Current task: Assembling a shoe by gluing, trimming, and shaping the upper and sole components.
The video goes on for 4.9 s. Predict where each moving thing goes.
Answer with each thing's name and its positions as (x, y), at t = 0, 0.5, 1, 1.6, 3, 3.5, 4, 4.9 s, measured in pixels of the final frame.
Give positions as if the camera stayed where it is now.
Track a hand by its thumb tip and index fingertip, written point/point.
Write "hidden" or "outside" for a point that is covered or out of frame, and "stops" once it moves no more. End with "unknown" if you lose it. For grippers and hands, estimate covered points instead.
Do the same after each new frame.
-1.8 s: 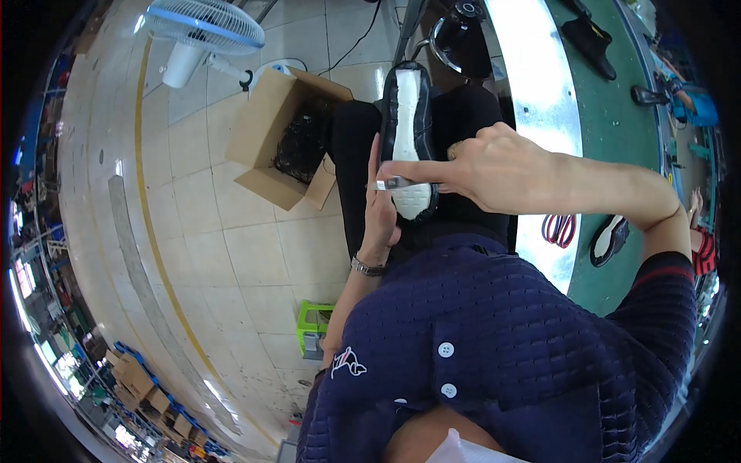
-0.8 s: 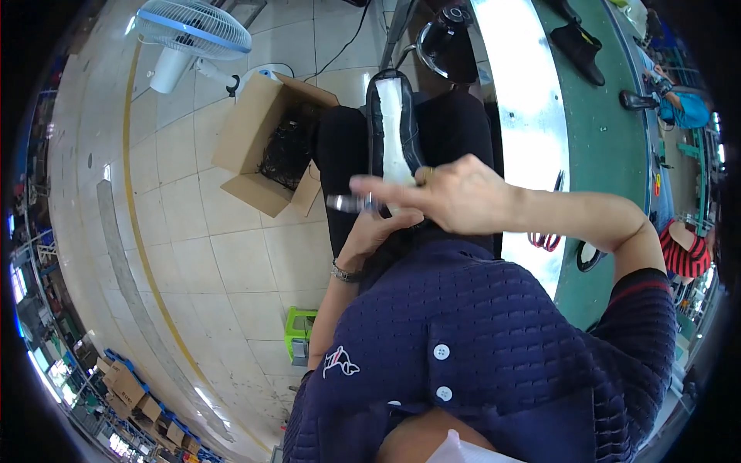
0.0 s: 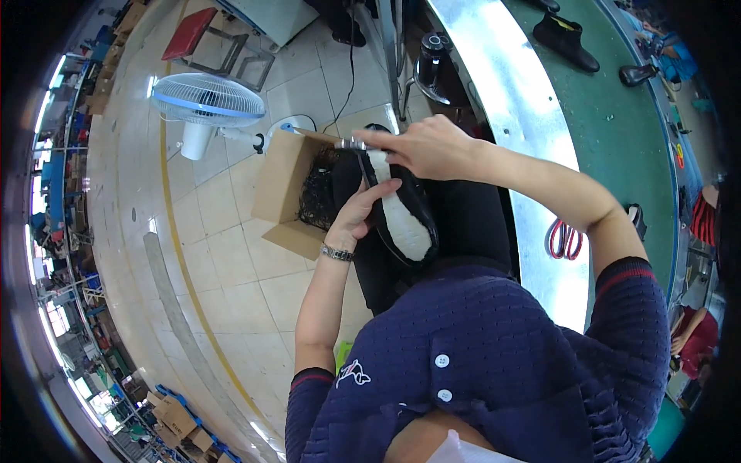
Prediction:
black ankle boot with white insole: (399, 206) (397, 198) (423, 216) (423, 207) (615, 155) (622, 182) stops
black ankle boot with white insole: (564, 42) (564, 42) (564, 42) (564, 42) (564, 42) (591, 65) (591, 61) (368, 187)
green-handled lasting pliers: (370, 144) (494, 191) (475, 248) (474, 236) (541, 188) (541, 188) (541, 188) (541, 176)
left hand: (394, 184)/(390, 169) (409, 210)/(381, 165) (425, 230)/(407, 181) (391, 168)/(420, 165) (368, 158)/(389, 159) (371, 176)/(382, 173) (392, 170)/(396, 163) (378, 237)/(350, 201)
right hand: (389, 154)/(353, 130) (484, 204)/(482, 192) (460, 237)/(459, 259) (459, 234)/(481, 252) (599, 161)/(610, 163) (552, 39)/(562, 33) (597, 46)/(596, 57) (529, 183)/(541, 163)

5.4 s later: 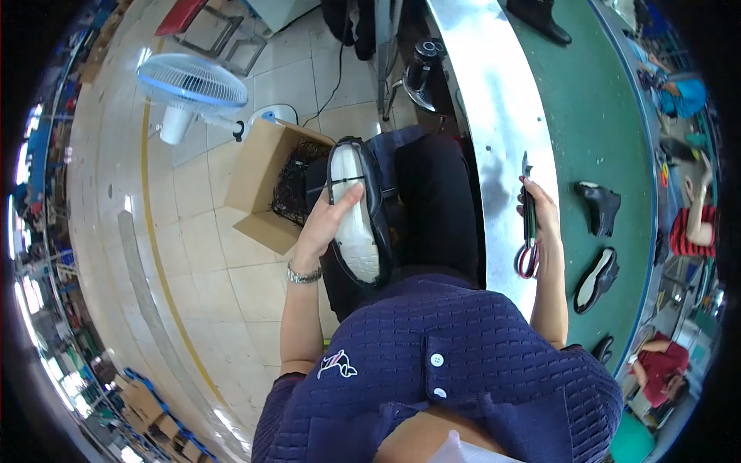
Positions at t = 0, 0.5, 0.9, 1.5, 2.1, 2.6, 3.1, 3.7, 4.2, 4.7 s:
black ankle boot with white insole: (358, 213) (377, 208) (379, 208) (377, 208) (383, 207) (378, 205) (382, 202) (376, 207) (363, 208) (367, 203)
green-handled lasting pliers: (528, 203) (401, 184) (403, 179) (403, 179) (406, 176) (382, 146) (357, 120) (512, 163) (515, 169) (515, 169)
red-handled scissors: (528, 255) (528, 255) (528, 255) (528, 255) (528, 255) (528, 255) (528, 255) (528, 255) (536, 244) (496, 242)
left hand: (358, 188)/(353, 181) (358, 180)/(340, 155) (351, 156)/(344, 142) (343, 163)/(347, 144) (346, 169)/(350, 145) (342, 170)/(347, 141) (344, 164)/(349, 147) (346, 172)/(358, 142) (339, 168)/(353, 144) (349, 172)/(340, 148)
right hand: (528, 182)/(519, 183) (399, 185)/(392, 153) (392, 185)/(389, 148) (403, 188)/(393, 148) (408, 190)/(398, 144) (396, 158)/(370, 117) (376, 151)/(363, 99) (509, 179)/(523, 158) (521, 259)/(538, 253) (484, 252)/(487, 234)

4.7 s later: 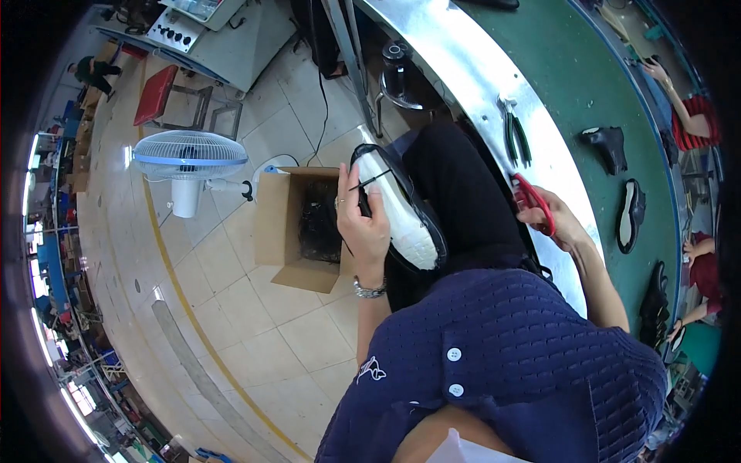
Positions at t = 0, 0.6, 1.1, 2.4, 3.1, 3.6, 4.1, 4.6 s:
black ankle boot with white insole: (398, 210) (396, 208) (393, 217) (426, 138) (404, 134) (421, 139) stops
green-handled lasting pliers: (513, 131) (513, 131) (513, 131) (509, 122) (465, 112) (464, 131) (444, 102) (452, 93)
red-handled scissors: (528, 199) (446, 212) (446, 228) (560, 190) stops
left hand: (372, 185)/(356, 167) (363, 187)/(361, 184) (358, 203)/(356, 198) (428, 129)/(419, 113) (418, 121)/(385, 96) (435, 162)/(414, 119) (434, 151)/(416, 118) (436, 148)/(416, 117)
right hand: (520, 215)/(515, 200) (455, 204)/(449, 249) (432, 240)/(449, 262) (488, 144)/(509, 124) (461, 119)/(437, 93) (468, 150)/(453, 116) (452, 110)/(436, 77) (449, 104)/(442, 77)

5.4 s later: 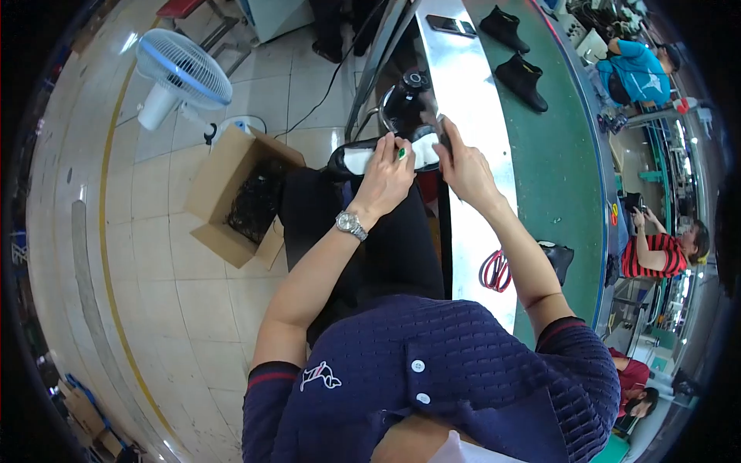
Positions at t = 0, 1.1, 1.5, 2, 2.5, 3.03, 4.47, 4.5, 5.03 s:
black ankle boot with white insole: (388, 156) (389, 154) (383, 147) (389, 158) (364, 209) (347, 215) (349, 214) (348, 216) (355, 214)
green-handled lasting pliers: (440, 127) (394, 143) (385, 134) (388, 147) (409, 205) (341, 221) (340, 185) (339, 187) (354, 210)
left hand: (407, 172)/(404, 145) (385, 177)/(383, 151) (358, 172)/(359, 138) (366, 183)/(362, 144) (367, 226)/(332, 183) (327, 231)/(320, 242) (347, 216)/(333, 183) (347, 217)/(333, 183) (343, 223)/(332, 188)
right hand: (435, 154)/(440, 122) (409, 170)/(407, 132) (390, 163)/(388, 124) (393, 171)/(389, 137) (407, 218)/(395, 199) (371, 234)/(333, 214) (361, 196)/(327, 170) (363, 199)/(328, 174) (376, 225)/(346, 197)

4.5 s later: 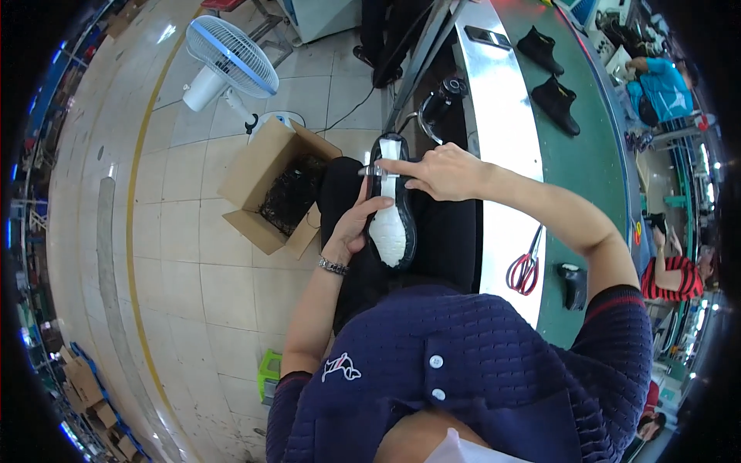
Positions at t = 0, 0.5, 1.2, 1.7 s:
green-handled lasting pliers: (388, 171) (400, 194) (408, 237) (390, 210)
left hand: (391, 202)/(379, 172) (388, 206)/(378, 175) (377, 213)/(387, 197) (396, 227)/(382, 192)
right hand: (409, 185)/(379, 157) (420, 211)/(394, 180) (440, 235)/(396, 231) (415, 221)/(375, 195)

